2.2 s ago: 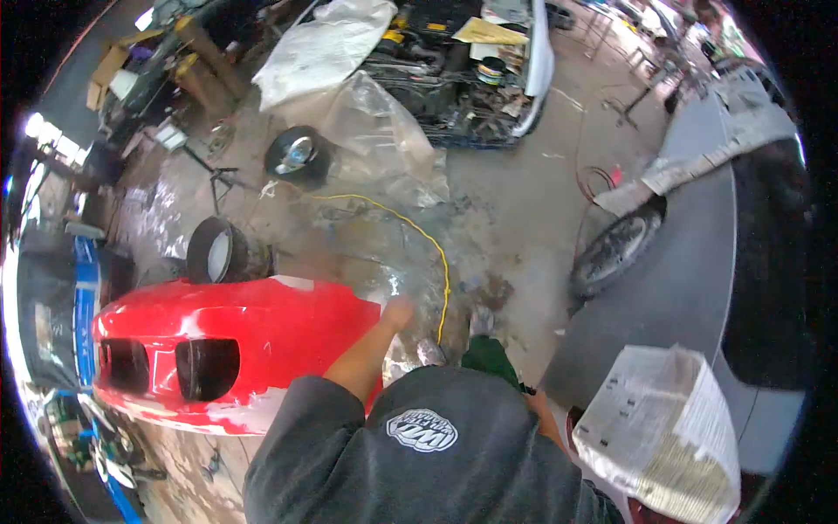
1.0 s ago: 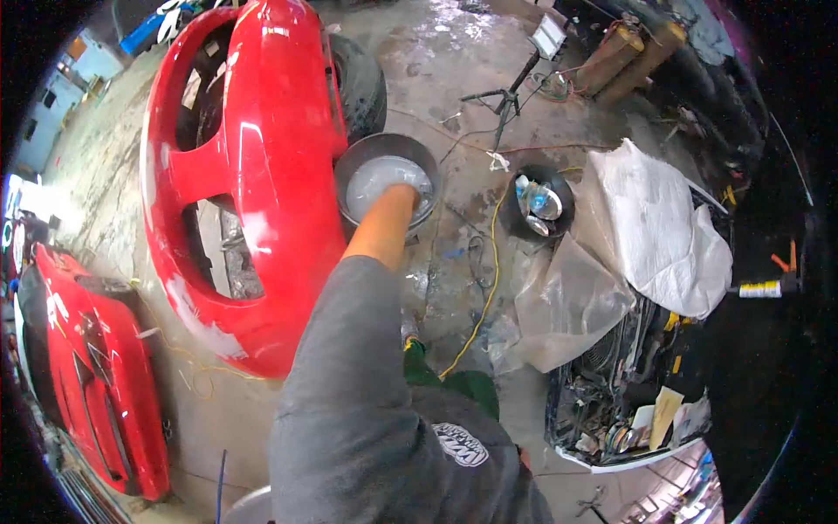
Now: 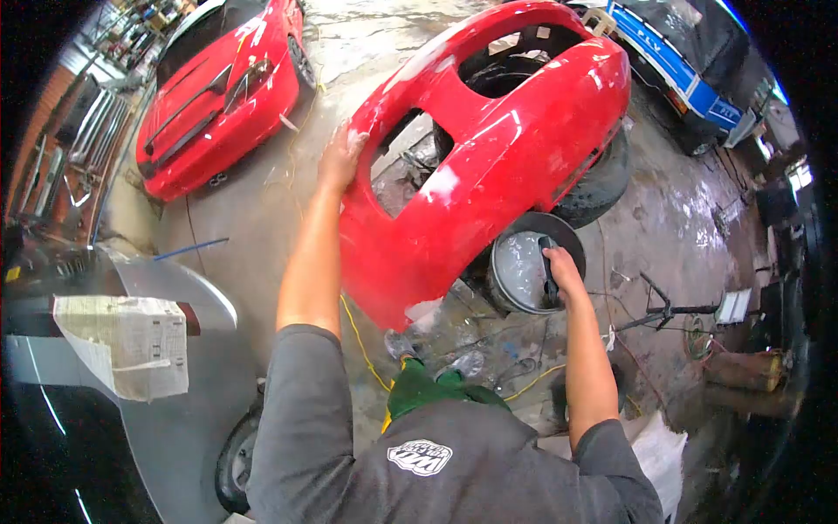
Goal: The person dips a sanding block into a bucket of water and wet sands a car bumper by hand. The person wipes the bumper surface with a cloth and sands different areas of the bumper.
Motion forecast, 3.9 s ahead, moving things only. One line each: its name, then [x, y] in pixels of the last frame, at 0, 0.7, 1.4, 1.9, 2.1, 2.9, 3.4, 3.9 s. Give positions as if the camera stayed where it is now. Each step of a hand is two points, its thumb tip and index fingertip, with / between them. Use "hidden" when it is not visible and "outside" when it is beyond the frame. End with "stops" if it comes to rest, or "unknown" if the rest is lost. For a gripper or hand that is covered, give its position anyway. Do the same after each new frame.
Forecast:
black sanding block wrapped in sandpaper: [549, 262] hidden hidden [327, 133] [329, 142] [383, 69] [343, 122] [341, 115]
left hand: [365, 136]/[345, 121] [341, 218]/[317, 206] [314, 183]/[328, 163] [333, 131]/[327, 113] [329, 155]/[333, 131] [383, 79]/[388, 65] [346, 125]/[352, 105] [343, 126]/[345, 107]
right hand: [545, 251]/[542, 254] [525, 273]/[533, 278] [346, 153]/[357, 120] [338, 155]/[354, 125] [354, 161]/[370, 174] [356, 159]/[371, 175] [361, 156]/[375, 171] [361, 155]/[378, 169]

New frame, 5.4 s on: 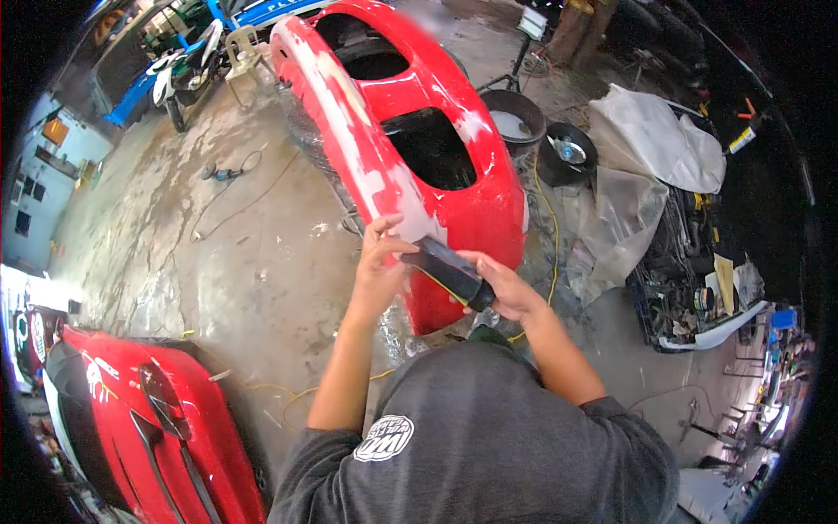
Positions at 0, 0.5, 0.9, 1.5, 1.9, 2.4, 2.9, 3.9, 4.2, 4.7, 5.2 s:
black sanding block wrapped in sandpaper: [452, 272] [444, 248] [436, 255] [442, 274] [404, 306] [298, 298] [338, 258] [427, 263] [431, 268] [420, 218] [438, 255]
left hand: [412, 263]/[415, 248] [378, 243]/[384, 230] [407, 256]/[418, 249] [419, 280]/[426, 271] [380, 309]/[380, 296] [282, 293]/[288, 282] [329, 249]/[340, 245] [373, 197]/[430, 192] [367, 192]/[429, 188] [365, 191]/[427, 192] [368, 191]/[428, 195]
right hand: [474, 261]/[455, 258] [459, 282]/[461, 234] [442, 285]/[454, 233] [447, 301]/[458, 253] [415, 279]/[405, 272] [295, 295]/[295, 270] [348, 269]/[357, 239] [411, 259]/[430, 265] [418, 263]/[434, 269] [403, 222]/[416, 224] [424, 251]/[437, 256]

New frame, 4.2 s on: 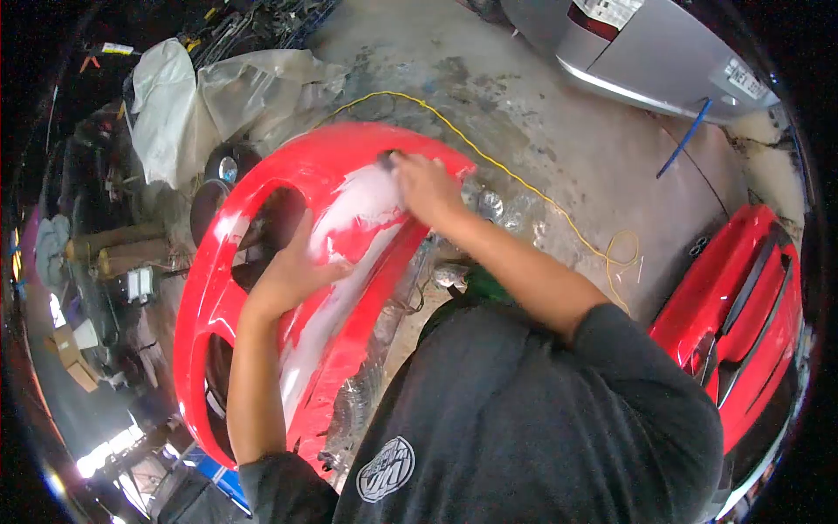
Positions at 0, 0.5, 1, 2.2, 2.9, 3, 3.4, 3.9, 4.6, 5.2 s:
black sanding block wrapped in sandpaper: [392, 164] [340, 195] [371, 162] [381, 159] [373, 148] [349, 184] [389, 170] [409, 191] [414, 149] [431, 185]
right hand: [395, 179]/[391, 162] [356, 209]/[349, 196] [377, 178]/[374, 166] [379, 167]/[372, 161] [368, 167]/[372, 154] [358, 199]/[358, 178] [394, 187]/[394, 167] [408, 205]/[414, 184] [410, 163]/[417, 147] [431, 202]/[435, 182]

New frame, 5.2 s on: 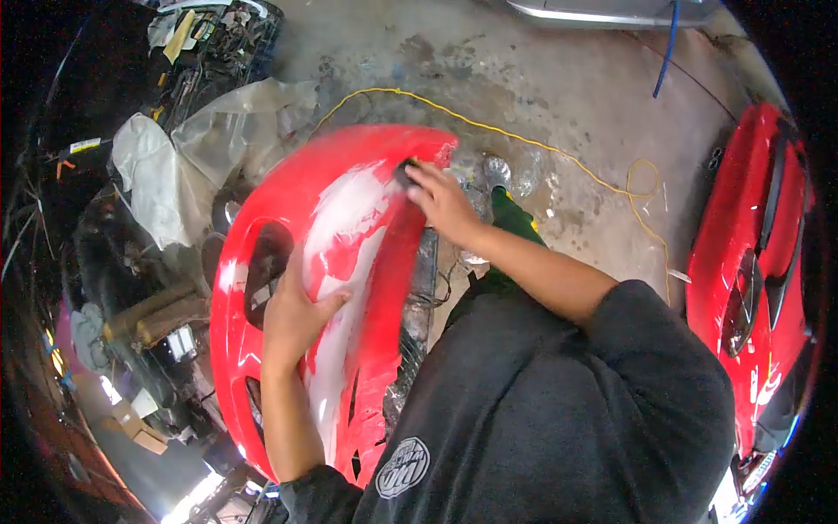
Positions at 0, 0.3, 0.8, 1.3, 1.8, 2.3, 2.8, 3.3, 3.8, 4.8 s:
black sanding block wrapped in sandpaper: [407, 176] [412, 174] [415, 184] [409, 184] [392, 172] [441, 171] [543, 151] [575, 142] [562, 144] [554, 122]
left hand: [345, 300]/[297, 247] [345, 300]/[297, 248] [346, 302]/[298, 250] [345, 302]/[297, 250] [345, 293]/[297, 243] [340, 299]/[288, 254] [196, 267]/[200, 265] [262, 290]/[263, 291] [264, 289]/[264, 291] [236, 262]/[237, 280]
right hand: [412, 193]/[412, 171] [409, 194]/[413, 169] [415, 200]/[417, 177] [415, 201]/[417, 179] [397, 180]/[399, 161] [441, 177]/[432, 155] [531, 145]/[531, 136] [563, 136]/[569, 130] [551, 139]/[556, 127] [542, 120]/[540, 109]

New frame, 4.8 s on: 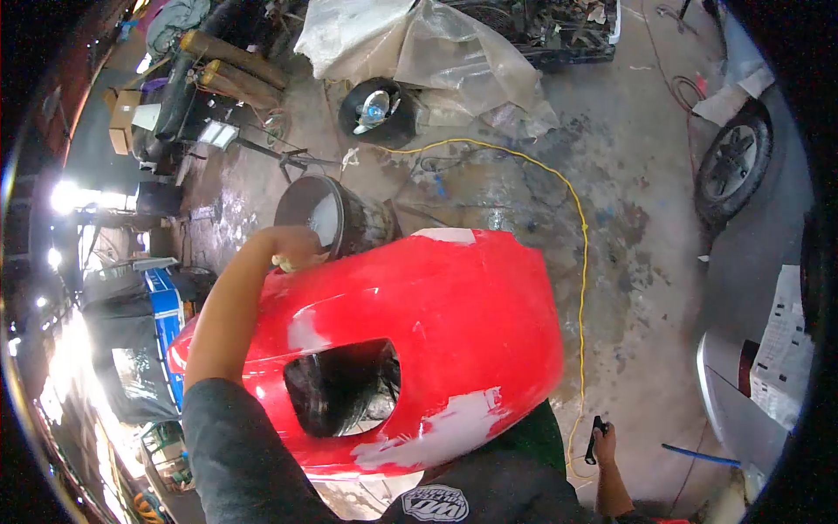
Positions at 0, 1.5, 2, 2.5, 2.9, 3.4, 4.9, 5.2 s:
black sanding block wrapped in sandpaper: [596, 439] [590, 432] [584, 432] [497, 448] [492, 444] [483, 421] [464, 452] [473, 449]
light green cloth: [283, 262] [264, 225] [244, 255] [292, 460] [424, 478] [416, 473] [414, 460] [412, 460]
left hand: [326, 255]/[308, 260] [236, 222]/[241, 217] [218, 264]/[225, 248] [253, 470]/[238, 435] [404, 487]/[439, 469] [408, 494]/[424, 462] [406, 478]/[413, 445] [402, 476]/[412, 446]
right hand: [595, 430]/[605, 420] [587, 423]/[593, 417] [587, 423]/[591, 419] [492, 451]/[517, 431] [489, 454]/[502, 437] [474, 434]/[489, 415] [456, 465]/[475, 446] [465, 461]/[482, 441]

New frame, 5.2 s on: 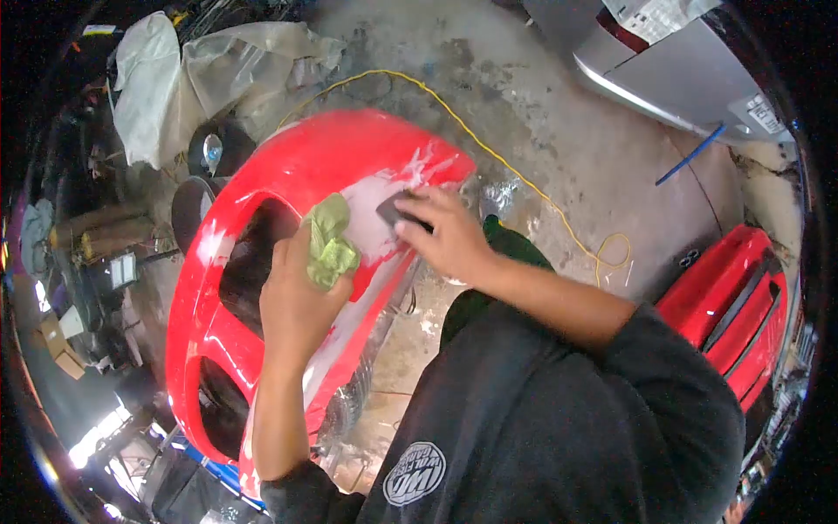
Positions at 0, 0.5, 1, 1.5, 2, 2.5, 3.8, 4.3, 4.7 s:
black sanding block wrapped in sandpaper: [399, 212] [356, 190] [374, 153] [400, 176] [400, 210] [382, 199] [381, 227] [379, 219] [374, 212]
light green cloth: [330, 242] [330, 240] [332, 240] [363, 249] [349, 264] [312, 256] stops
left hand: [345, 275]/[313, 223] [347, 269]/[314, 219] [346, 274]/[313, 223] [361, 276]/[352, 247] [348, 264]/[330, 239] [301, 254]/[307, 230] [304, 245]/[308, 224] stops
right hand: [403, 226]/[403, 201] [359, 205]/[364, 184] [370, 161]/[378, 153] [399, 188]/[400, 168] [404, 227]/[401, 199] [389, 217]/[383, 196] [384, 255]/[382, 225] [381, 250]/[380, 220] [380, 232]/[380, 205]

